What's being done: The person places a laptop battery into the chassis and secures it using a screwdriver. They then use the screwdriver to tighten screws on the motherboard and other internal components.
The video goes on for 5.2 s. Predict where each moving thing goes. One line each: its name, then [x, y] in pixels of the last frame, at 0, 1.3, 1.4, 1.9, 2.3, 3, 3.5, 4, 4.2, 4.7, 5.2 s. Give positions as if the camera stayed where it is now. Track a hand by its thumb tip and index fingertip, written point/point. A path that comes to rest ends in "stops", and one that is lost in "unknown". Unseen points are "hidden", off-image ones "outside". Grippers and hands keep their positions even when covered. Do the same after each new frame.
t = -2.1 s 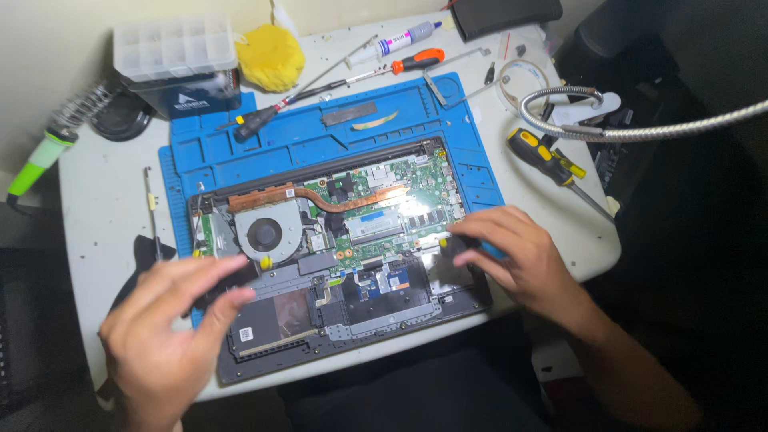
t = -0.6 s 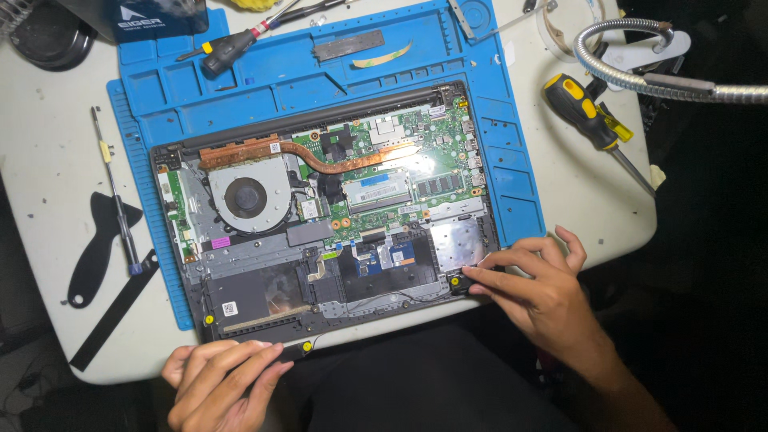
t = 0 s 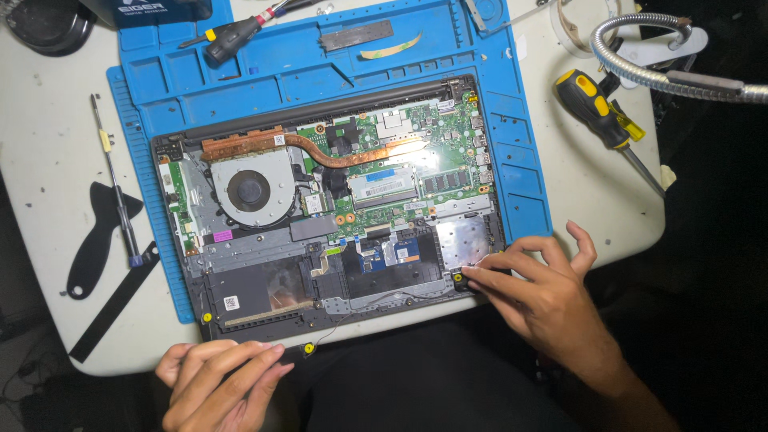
black laptop speaker with yellow grommets: [287, 354] [275, 363] [277, 362] [275, 350] [274, 327] [246, 336] stops
black laptop speaker with yellow grommets: [467, 281] [481, 271] [476, 273] [473, 258] [471, 251] [469, 257] stops
left hand: [288, 355]/[281, 349] [273, 359]/[266, 358] [275, 361]/[270, 360] [272, 350]/[268, 350] [274, 332]/[270, 329] [393, 300]/[388, 295] [385, 303]/[397, 301] [395, 309]/[399, 299] [392, 313]/[399, 300] [394, 309]/[397, 303] [387, 304]/[397, 303]
right hand: [473, 284]/[464, 273] [487, 280]/[500, 258] [488, 281]/[502, 259] [428, 302]/[435, 293] [420, 300]/[430, 299] [422, 297]/[423, 295] [421, 298]/[423, 296] [418, 317]/[416, 304] [413, 322]/[415, 301] [417, 314]/[418, 299] [419, 311]/[426, 298]

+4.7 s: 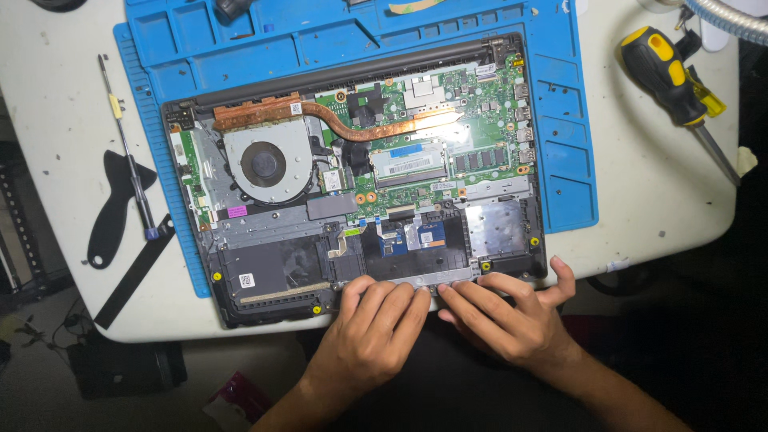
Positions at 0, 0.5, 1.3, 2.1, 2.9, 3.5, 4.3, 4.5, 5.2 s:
left hand: [418, 299]/[421, 293] [410, 293]/[421, 293] [407, 294]/[418, 291] [410, 289]/[419, 292] [407, 284]/[418, 283] [424, 285]/[422, 286] [414, 291]/[425, 291] [416, 296]/[426, 289] [415, 283]/[418, 299]
right hand: [442, 304]/[444, 288] [444, 302]/[453, 288] [459, 295]/[471, 284] [472, 298]/[479, 285] [451, 286]/[462, 281] [459, 279]/[455, 278] [446, 304]/[445, 291] [441, 304]/[443, 288] [426, 326]/[441, 291]

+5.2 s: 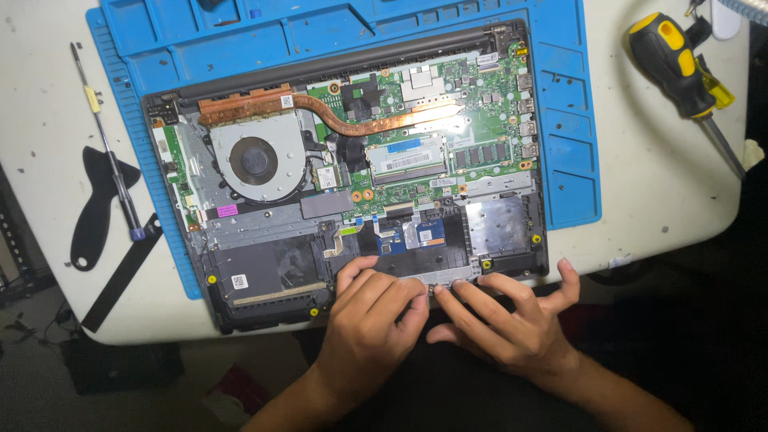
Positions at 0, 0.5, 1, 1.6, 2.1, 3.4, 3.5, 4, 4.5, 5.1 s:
left hand: [414, 285]/[417, 301] [421, 291]/[424, 295] [414, 310]/[423, 295] [412, 303]/[427, 293] [413, 310]/[426, 292] [395, 296]/[413, 298] [387, 295]/[414, 297] [394, 292]/[413, 298] [377, 309]/[368, 301] [366, 311]/[379, 307]
right hand: [426, 328]/[441, 292] [416, 342]/[437, 292] [412, 340]/[439, 293] [406, 345]/[441, 291] [431, 319]/[440, 292] [436, 296]/[435, 277] [438, 293]/[438, 280] [459, 287]/[463, 287] [442, 300]/[446, 292] [426, 299]/[420, 292]

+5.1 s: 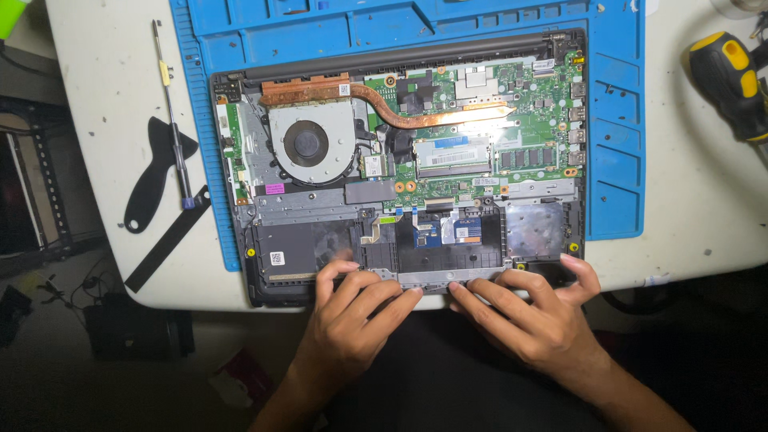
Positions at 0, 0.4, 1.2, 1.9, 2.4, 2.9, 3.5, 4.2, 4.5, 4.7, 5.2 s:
left hand: [401, 298]/[414, 295] [405, 299]/[414, 295] [373, 289]/[387, 288] [376, 288]/[393, 288] [386, 285]/[398, 296] stops
right hand: [459, 293]/[455, 286] [442, 313]/[440, 289] [432, 311]/[435, 286] [425, 308]/[432, 289] [442, 299]/[441, 289] [439, 296]/[443, 288] [438, 299]/[439, 287] [431, 302]/[432, 286] [440, 301]/[439, 289] [436, 302]/[439, 290] [435, 305]/[428, 291]

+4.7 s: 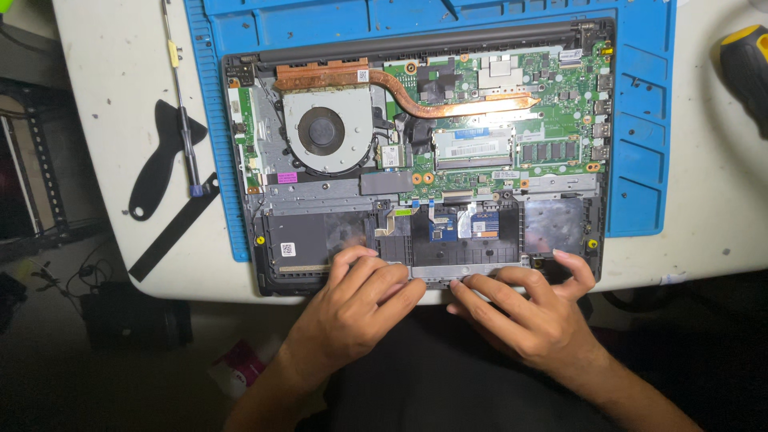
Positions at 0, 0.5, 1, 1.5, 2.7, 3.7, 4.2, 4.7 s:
right hand: [453, 297]/[457, 285] [452, 300]/[445, 286] [454, 298]/[454, 284] [451, 300]/[455, 284] [457, 285]/[460, 278] [448, 300]/[449, 286] [439, 305]/[436, 285] [433, 313]/[433, 288]

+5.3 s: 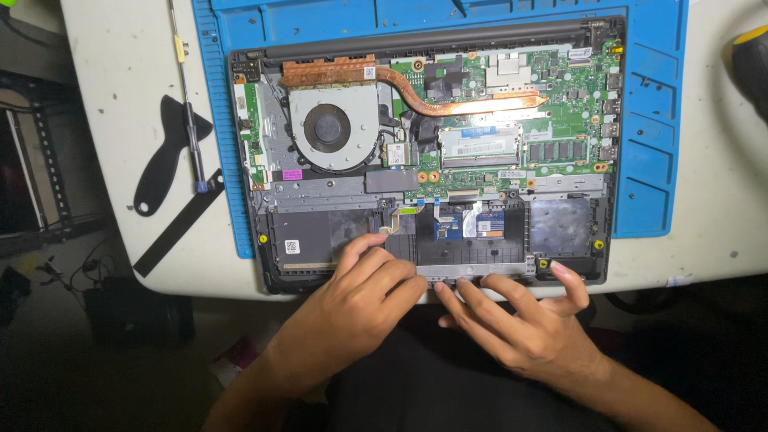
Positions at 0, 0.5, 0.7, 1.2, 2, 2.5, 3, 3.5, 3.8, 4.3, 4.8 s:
left hand: [408, 280]/[415, 290] [396, 287]/[403, 293] [388, 286]/[392, 296] [384, 276]/[394, 281] [377, 279]/[386, 282] [361, 275]/[372, 285] [369, 273]/[374, 279] [368, 276]/[387, 276] [372, 273]/[381, 281] [371, 276]/[380, 278] [370, 286]/[376, 285]
right hand: [444, 309]/[442, 286] [453, 301]/[455, 282] [430, 312]/[428, 286] [422, 315]/[429, 290] [413, 315]/[415, 282] [408, 315]/[414, 284] [411, 315]/[413, 280] [420, 313]/[418, 285] [417, 313]/[413, 283] [406, 311]/[400, 279] [407, 308]/[400, 276]

